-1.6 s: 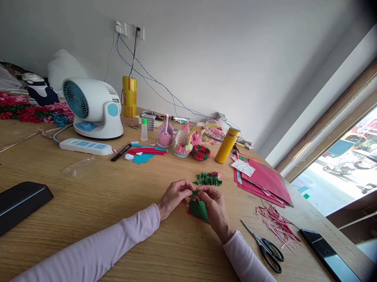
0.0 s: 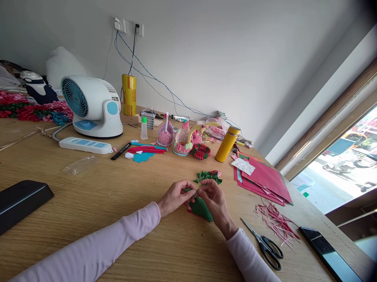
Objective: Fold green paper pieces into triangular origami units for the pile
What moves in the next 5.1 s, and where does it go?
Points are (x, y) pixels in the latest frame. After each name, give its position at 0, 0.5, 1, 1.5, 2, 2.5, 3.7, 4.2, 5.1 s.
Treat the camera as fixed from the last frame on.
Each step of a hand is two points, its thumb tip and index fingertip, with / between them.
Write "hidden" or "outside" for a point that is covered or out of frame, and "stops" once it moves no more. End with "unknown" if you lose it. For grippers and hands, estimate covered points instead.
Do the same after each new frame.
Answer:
right hand: (200, 189)/(202, 184) (197, 190)/(196, 193) (197, 190)/(197, 194) (198, 192)/(196, 191) (200, 190)/(197, 193) (198, 189)/(195, 193) stops

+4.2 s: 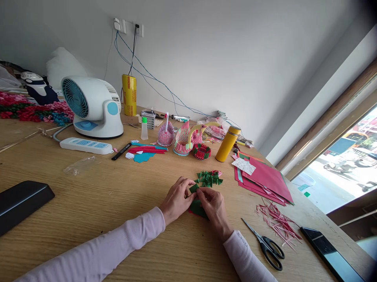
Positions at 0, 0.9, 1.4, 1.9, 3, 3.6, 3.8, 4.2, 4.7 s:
left hand: (194, 194)/(196, 185) (192, 191)/(198, 187) (196, 190)/(202, 186) (193, 188)/(201, 184) (198, 187)/(198, 188) (201, 192)/(199, 188) (196, 190)/(198, 186) stops
right hand: (198, 190)/(194, 192) (198, 190)/(194, 191) (199, 188)/(198, 189) (198, 189)/(194, 190) (201, 189)/(201, 183) (202, 188)/(201, 185) (201, 189)/(201, 184) (204, 188)/(199, 187) (204, 187)/(198, 187)

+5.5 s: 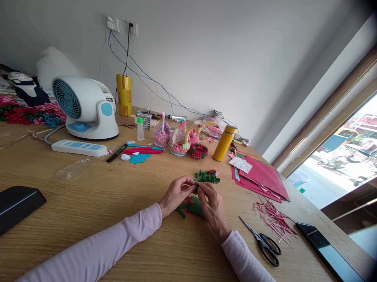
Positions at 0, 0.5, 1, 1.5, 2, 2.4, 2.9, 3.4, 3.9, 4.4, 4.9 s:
small green paper piece: (196, 187) (196, 187) (197, 188) (199, 187) (198, 187) (196, 188) (193, 182) (185, 184) stops
left hand: (199, 186)/(195, 186) (197, 187)/(195, 185) (199, 184)/(198, 184) (203, 191)/(202, 191) (203, 191)/(202, 193) (199, 187)/(198, 189) (193, 185)/(193, 186) (182, 185)/(185, 189) (179, 183)/(180, 184) (179, 184)/(179, 186) (178, 187)/(181, 188)
right hand: (199, 188)/(193, 183) (199, 185)/(196, 186) (200, 185)/(197, 186) (203, 184)/(201, 184) (202, 186)/(199, 187) (200, 186)/(199, 188) (196, 184)/(192, 185) (188, 188)/(183, 190) stops

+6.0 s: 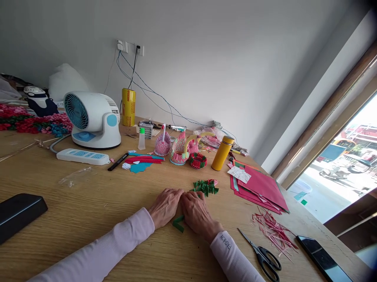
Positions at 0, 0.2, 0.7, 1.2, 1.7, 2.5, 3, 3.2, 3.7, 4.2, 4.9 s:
small green paper piece: (177, 223) (177, 223) (177, 223) (177, 223) (177, 223) (176, 216) (189, 192) (187, 192) (184, 191) (184, 191) (185, 193)
left hand: (177, 200)/(185, 197) (177, 201)/(184, 197) (180, 201)/(185, 198) (181, 200)/(184, 199) (175, 197)/(184, 193) (174, 195)/(184, 191) (186, 191)/(190, 209) (186, 188)/(194, 200) (189, 194)/(188, 196) (188, 193)/(189, 198) (191, 198)/(191, 201)
right hand: (183, 203)/(180, 203) (183, 203)/(180, 204) (183, 204)/(180, 204) (182, 204)/(180, 203) (185, 198)/(184, 197) (184, 212)/(183, 217) (199, 195)/(196, 197) (196, 201)/(190, 201) (195, 203)/(187, 203) (194, 197)/(194, 201) (193, 196)/(196, 201)

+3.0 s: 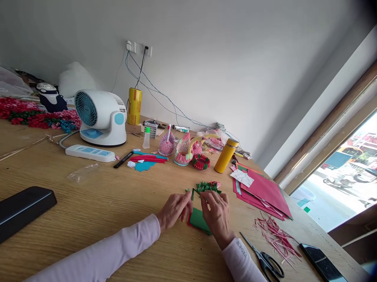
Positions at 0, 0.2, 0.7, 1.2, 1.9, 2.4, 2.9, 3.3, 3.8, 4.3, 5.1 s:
small green paper piece: (194, 193) (192, 193) (189, 192) (189, 192) (190, 195) (190, 192) (195, 191) (195, 199) (191, 202) stops
left hand: (191, 192)/(193, 210) (190, 189)/(197, 201) (193, 195)/(192, 197) (193, 194)/(193, 199) (195, 199)/(195, 202) (194, 198)/(194, 199) (194, 198)/(195, 198) (195, 200)/(197, 202) (194, 198)/(195, 202) (194, 198)/(193, 203) (193, 201)/(193, 201)
right hand: (203, 197)/(199, 198) (199, 203)/(193, 202) (198, 204)/(191, 204) (198, 198)/(197, 202) (196, 197)/(199, 203) (195, 198)/(197, 200) (194, 198)/(196, 198) (197, 197)/(196, 195) (198, 205)/(193, 203) (195, 200)/(194, 203) (197, 199)/(195, 203)

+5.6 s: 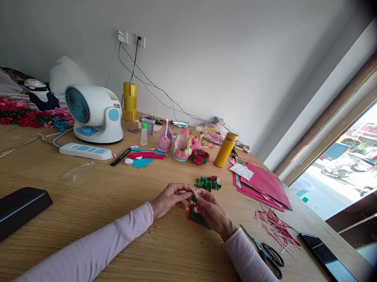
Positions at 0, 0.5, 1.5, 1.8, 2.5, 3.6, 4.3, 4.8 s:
small green paper piece: (194, 198) (194, 192) (195, 189) (195, 189) (191, 190) (195, 193) (195, 196) (193, 190)
left hand: (193, 194)/(195, 194) (192, 190)/(191, 190) (191, 189)/(190, 189) (191, 189)/(189, 189) (190, 189)/(190, 187) (194, 196)/(192, 193) (194, 195)/(194, 198) (192, 190)/(190, 190)
right hand: (197, 195)/(194, 196) (192, 194)/(195, 196) (202, 187)/(198, 193) (195, 193)/(198, 192) (195, 193)/(196, 201) (197, 191)/(195, 195) (194, 193)/(195, 197) (196, 192)/(196, 188)

